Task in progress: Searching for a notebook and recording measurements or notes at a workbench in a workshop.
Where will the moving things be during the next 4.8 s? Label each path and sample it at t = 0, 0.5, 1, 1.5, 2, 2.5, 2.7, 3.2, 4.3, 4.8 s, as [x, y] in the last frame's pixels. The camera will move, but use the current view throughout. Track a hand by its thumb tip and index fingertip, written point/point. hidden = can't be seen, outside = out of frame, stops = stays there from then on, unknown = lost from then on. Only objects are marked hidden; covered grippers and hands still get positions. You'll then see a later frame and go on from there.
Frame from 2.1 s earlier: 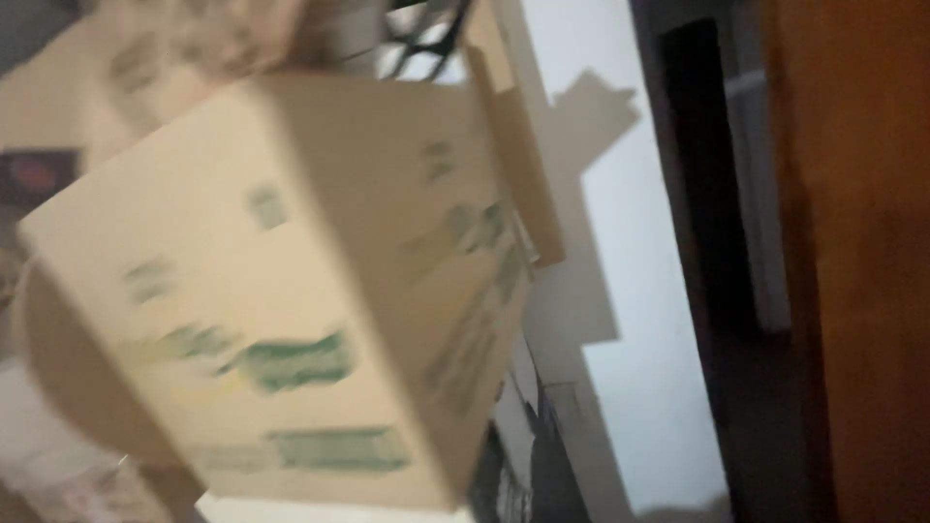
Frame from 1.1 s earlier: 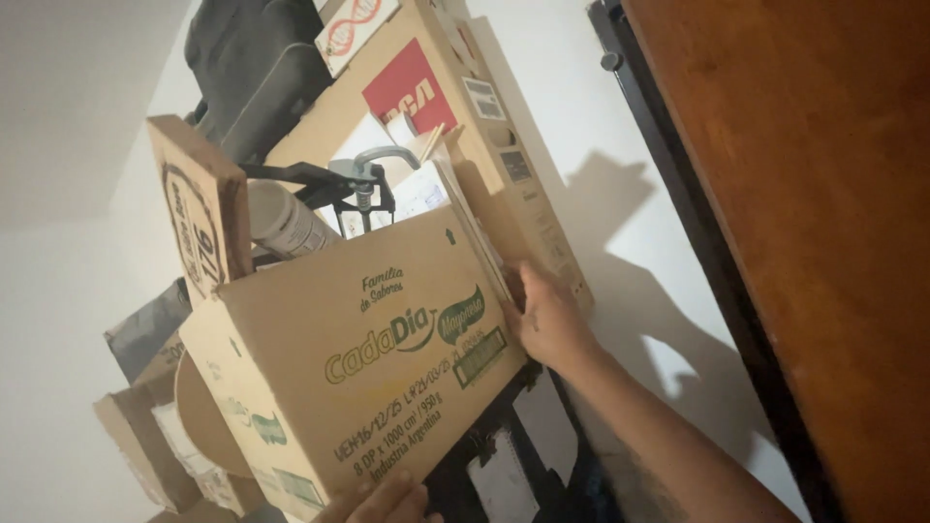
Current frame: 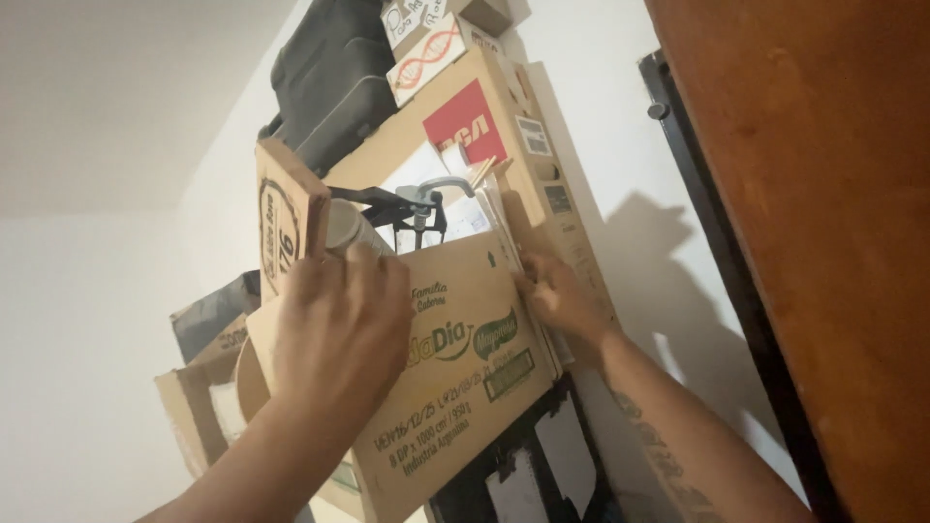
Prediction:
white spiral notebook: [520, 269] [537, 277] [580, 195] [719, 342] outside outside outside outside hidden hidden
CadaDía cardboard box: [407, 370] [390, 369] [389, 373] [379, 366] [380, 409] [380, 409] [380, 409] hidden hidden hidden
left hand: [382, 309]/[378, 268] [435, 290]/[426, 283] [392, 293]/[383, 280] [485, 419]/[476, 352] outside outside outside unknown
right hand: [507, 276]/[495, 264] [531, 258]/[539, 246] [633, 241]/[645, 229] [777, 433]/[814, 451] unknown

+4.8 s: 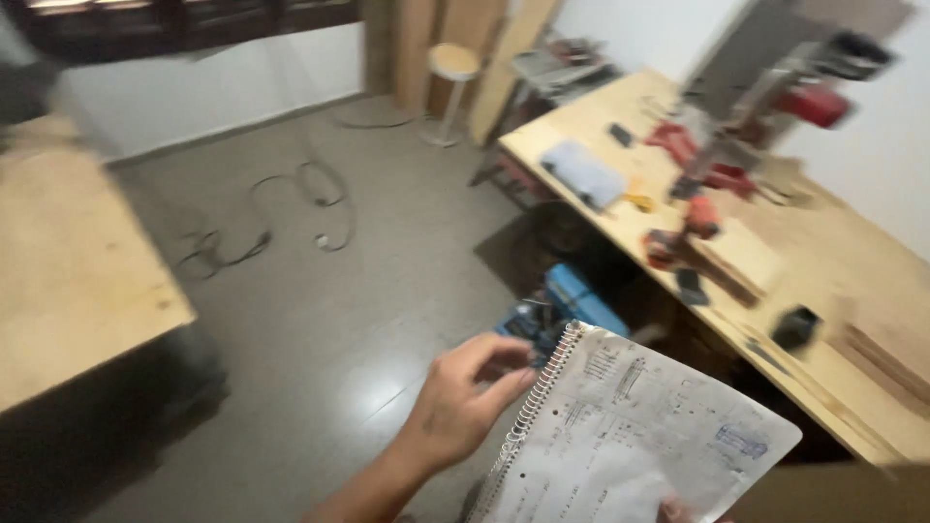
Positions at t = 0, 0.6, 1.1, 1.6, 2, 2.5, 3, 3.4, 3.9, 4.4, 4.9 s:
white spiral notebook: [637, 429] [467, 280] [367, 219] [183, 174] [118, 254] [133, 255] [124, 259] [125, 253] [135, 273] [107, 262] [82, 284]
left hand: [535, 375]/[536, 357] [379, 224]/[379, 226] [217, 120]/[216, 123] [244, 198]/[212, 187] [173, 239]/[174, 255] [106, 228]/[111, 234] [48, 275]/[54, 285] [148, 244]/[140, 235] [97, 298]/[108, 298] [2, 280]/[37, 288] [56, 302]/[42, 295]

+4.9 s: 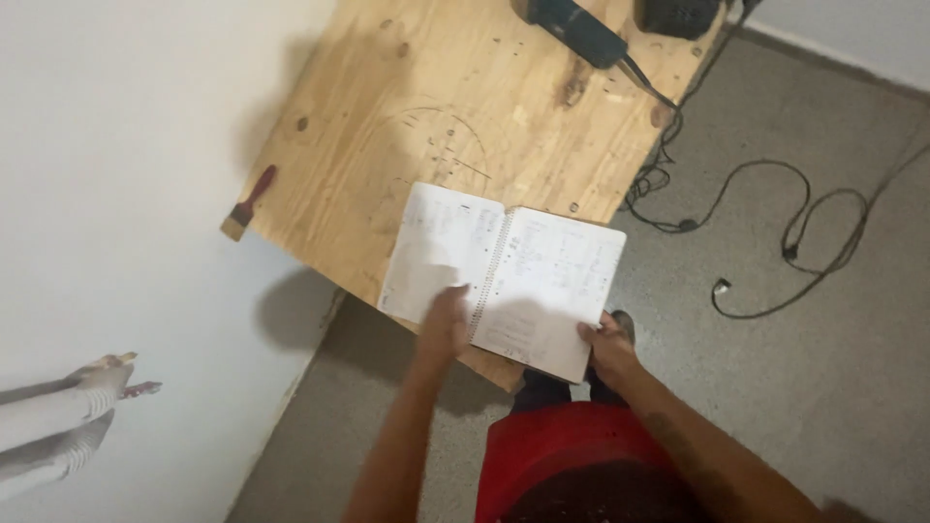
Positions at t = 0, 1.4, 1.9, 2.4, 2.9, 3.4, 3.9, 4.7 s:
white spiral notebook: [498, 283] [472, 191] stops
orange pencil: hidden hidden [577, 228] [507, 148] stops
left hand: [462, 314]/[466, 287] [547, 169]/[531, 154] [516, 250]/[521, 244] [476, 255]/[475, 256] [446, 242]/[436, 232] [450, 243]/[438, 232] [455, 245]/[439, 226] [458, 245]/[440, 223]
right hand: [580, 326]/[587, 309] [596, 215]/[585, 211] [575, 212]/[564, 214] [501, 142]/[494, 141] [493, 150]/[491, 134] [491, 148]/[491, 133] [487, 150]/[491, 136] [487, 142]/[488, 138]

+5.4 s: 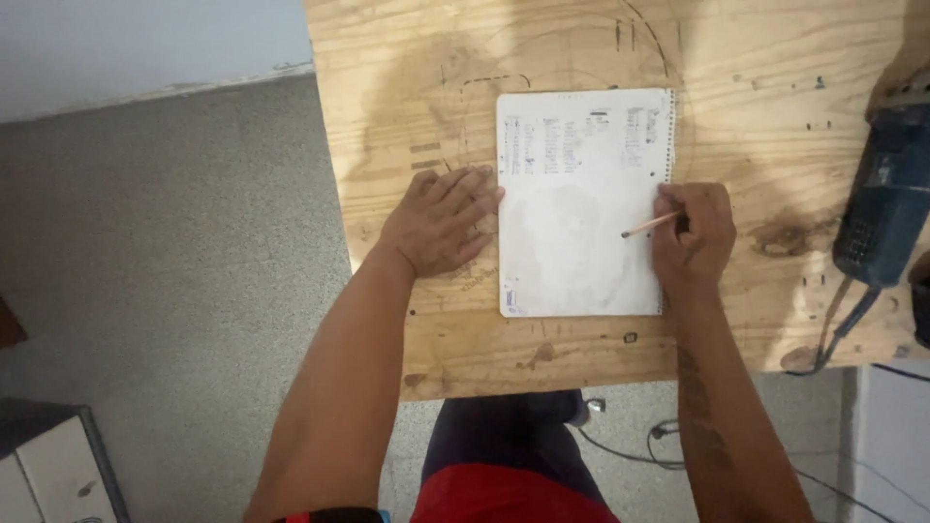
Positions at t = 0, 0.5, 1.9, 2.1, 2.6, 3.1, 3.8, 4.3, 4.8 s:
orange pencil: [655, 222] [550, 225] [520, 240] stops
right hand: [664, 194]/[662, 189] [563, 199]/[561, 182] [531, 207]/[519, 187] stops

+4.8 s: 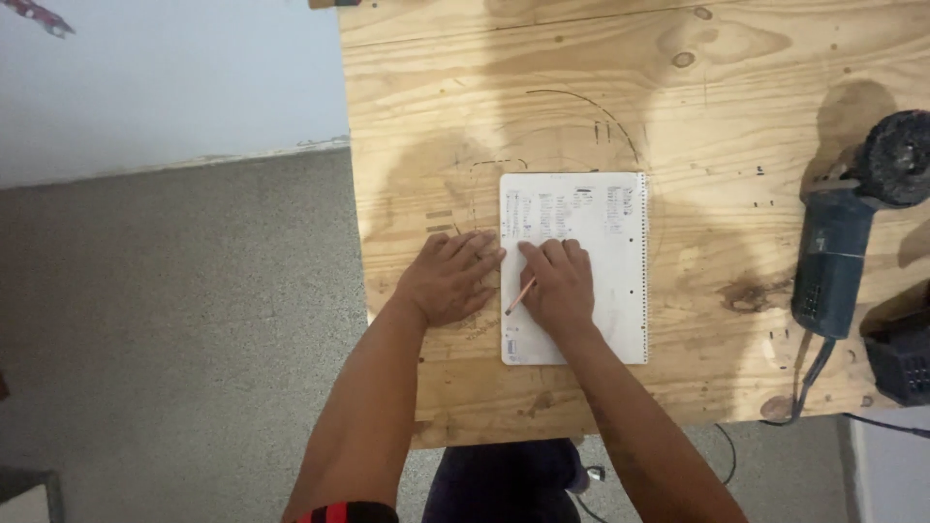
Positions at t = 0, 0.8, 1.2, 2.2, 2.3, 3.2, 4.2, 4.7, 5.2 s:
orange pencil: [522, 293] [516, 290] [536, 299] [547, 240] stops
right hand: [532, 262]/[522, 250] [531, 265]/[519, 248] [536, 264]/[542, 229] [514, 239]/[523, 237] [515, 239]/[523, 239] [515, 238]/[522, 232] [519, 235]/[526, 233] [517, 236]/[523, 234] [519, 235]/[532, 230]

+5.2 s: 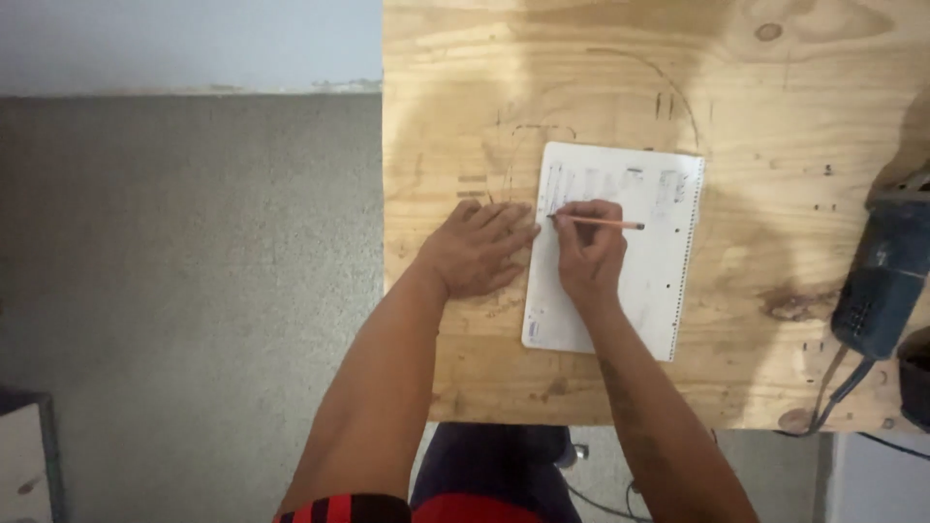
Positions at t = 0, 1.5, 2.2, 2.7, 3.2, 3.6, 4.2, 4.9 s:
orange pencil: [597, 221] [610, 218] [618, 218] [630, 214] [651, 218] [606, 221] stops
right hand: [562, 212]/[577, 208] [578, 205]/[592, 206] [584, 208]/[592, 208] [595, 205]/[603, 204] [610, 203]/[621, 206] [570, 213]/[582, 213] [564, 215]/[579, 216] [563, 214]/[575, 215]

